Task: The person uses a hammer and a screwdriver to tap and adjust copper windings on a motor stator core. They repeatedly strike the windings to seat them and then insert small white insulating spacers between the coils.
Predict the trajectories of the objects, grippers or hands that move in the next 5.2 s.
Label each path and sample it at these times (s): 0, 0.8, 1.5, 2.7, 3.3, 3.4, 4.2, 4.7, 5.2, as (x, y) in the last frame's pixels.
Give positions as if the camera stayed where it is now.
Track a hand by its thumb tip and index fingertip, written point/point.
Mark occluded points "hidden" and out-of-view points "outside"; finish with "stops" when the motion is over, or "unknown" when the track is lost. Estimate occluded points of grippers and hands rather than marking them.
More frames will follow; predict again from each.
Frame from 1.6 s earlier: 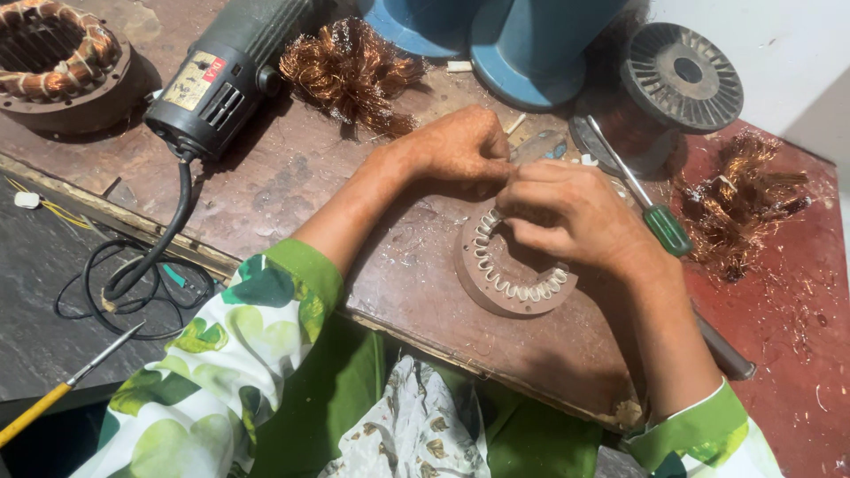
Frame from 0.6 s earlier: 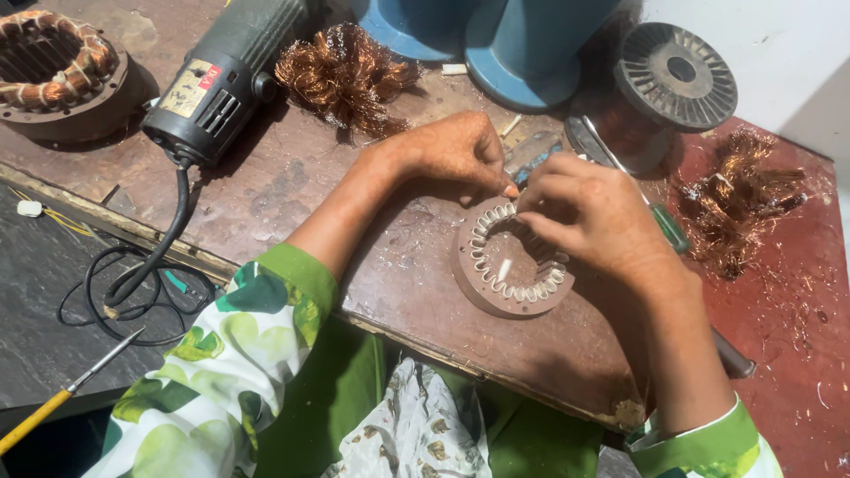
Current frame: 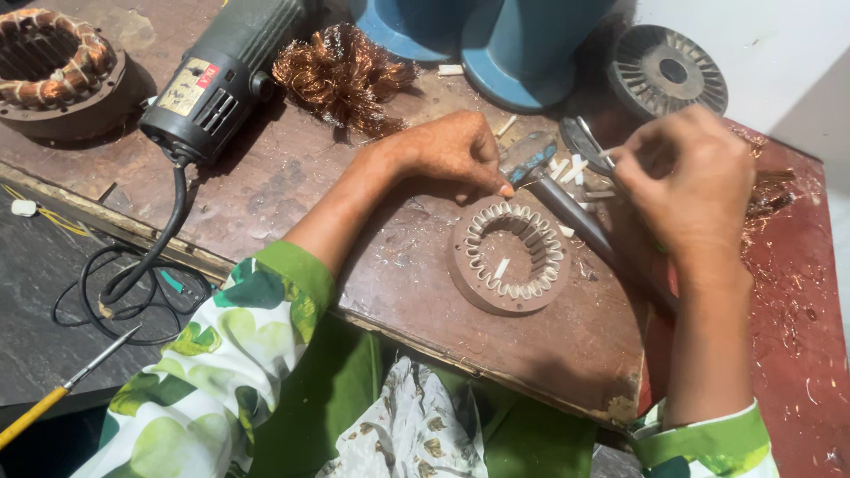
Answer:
left hand: (502, 194)/(476, 196) (505, 199)/(507, 198) (490, 189)/(490, 191) (494, 198)/(493, 196) (493, 197)/(497, 195) (490, 197)/(494, 194) (479, 190)/(484, 195) (489, 195)/(493, 196) (484, 214)/(498, 200)
right hand: (622, 152)/(635, 149) (558, 177)/(566, 167) (523, 209)/(524, 191) (525, 202)/(526, 185) (596, 150)/(614, 127) (536, 191)/(546, 171) (496, 219)/(501, 200) (509, 205)/(521, 184) (518, 221)/(513, 197)

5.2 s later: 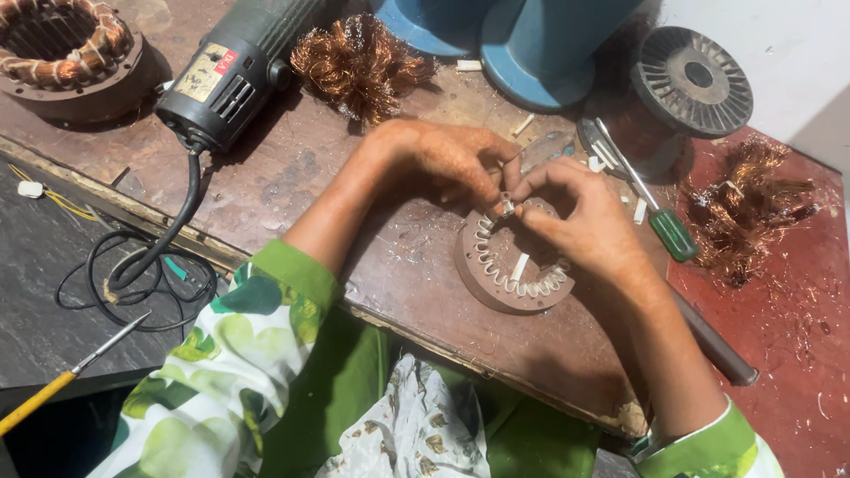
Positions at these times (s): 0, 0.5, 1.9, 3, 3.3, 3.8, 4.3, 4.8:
brown stator core with white slot liners: (515, 255) (508, 251) (498, 238) stops
left hand: (494, 213)/(508, 200) (504, 202)/(500, 194) (496, 170)/(489, 185) (496, 182)/(489, 186) (488, 189)/(487, 187) (494, 180)/(489, 187) (495, 183)/(488, 189) (505, 184)/(485, 188)
right hand: (528, 221)/(523, 197) (512, 214)/(514, 198) (499, 189)/(512, 187) (509, 202)/(502, 184) (503, 204)/(508, 187) (506, 203)/(507, 178) (505, 200)/(508, 183) (517, 197)/(509, 178)

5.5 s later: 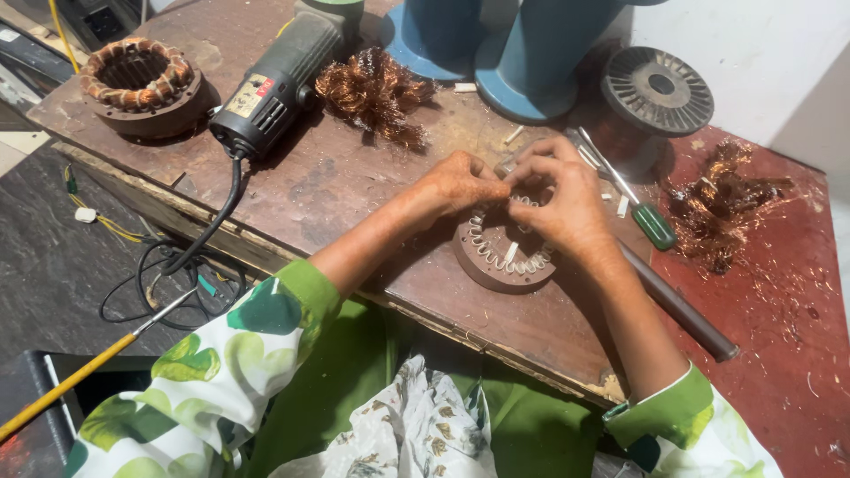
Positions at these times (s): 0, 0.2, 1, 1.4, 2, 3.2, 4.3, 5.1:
left hand: (506, 196)/(493, 195) (510, 193)/(501, 197) (503, 188)/(493, 199) (502, 181)/(491, 196) (500, 186)/(492, 194) (482, 184)/(491, 181) (485, 188)/(494, 184) (487, 191)/(487, 174)
right hand: (513, 207)/(511, 187) (511, 211)/(518, 197) (518, 205)/(512, 195) (515, 207)/(508, 197) (519, 199)/(512, 195) (499, 209)/(507, 188) (505, 211)/(508, 189) (547, 174)/(554, 160)

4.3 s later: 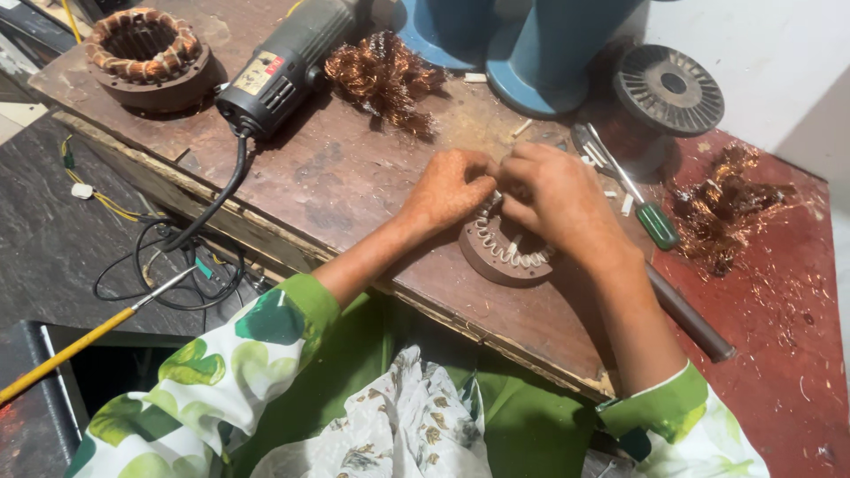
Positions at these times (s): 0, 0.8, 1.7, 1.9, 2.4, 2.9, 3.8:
left hand: (489, 182)/(497, 178) (490, 185)/(492, 168) (496, 186)/(497, 166) (499, 181)/(497, 161) (491, 163)/(497, 161) (506, 168)/(511, 163) (498, 175)/(503, 166)
right hand: (508, 206)/(512, 184) (551, 171)/(558, 157) (544, 174)/(549, 164) (541, 176)/(546, 161) (542, 170)/(548, 157) stops

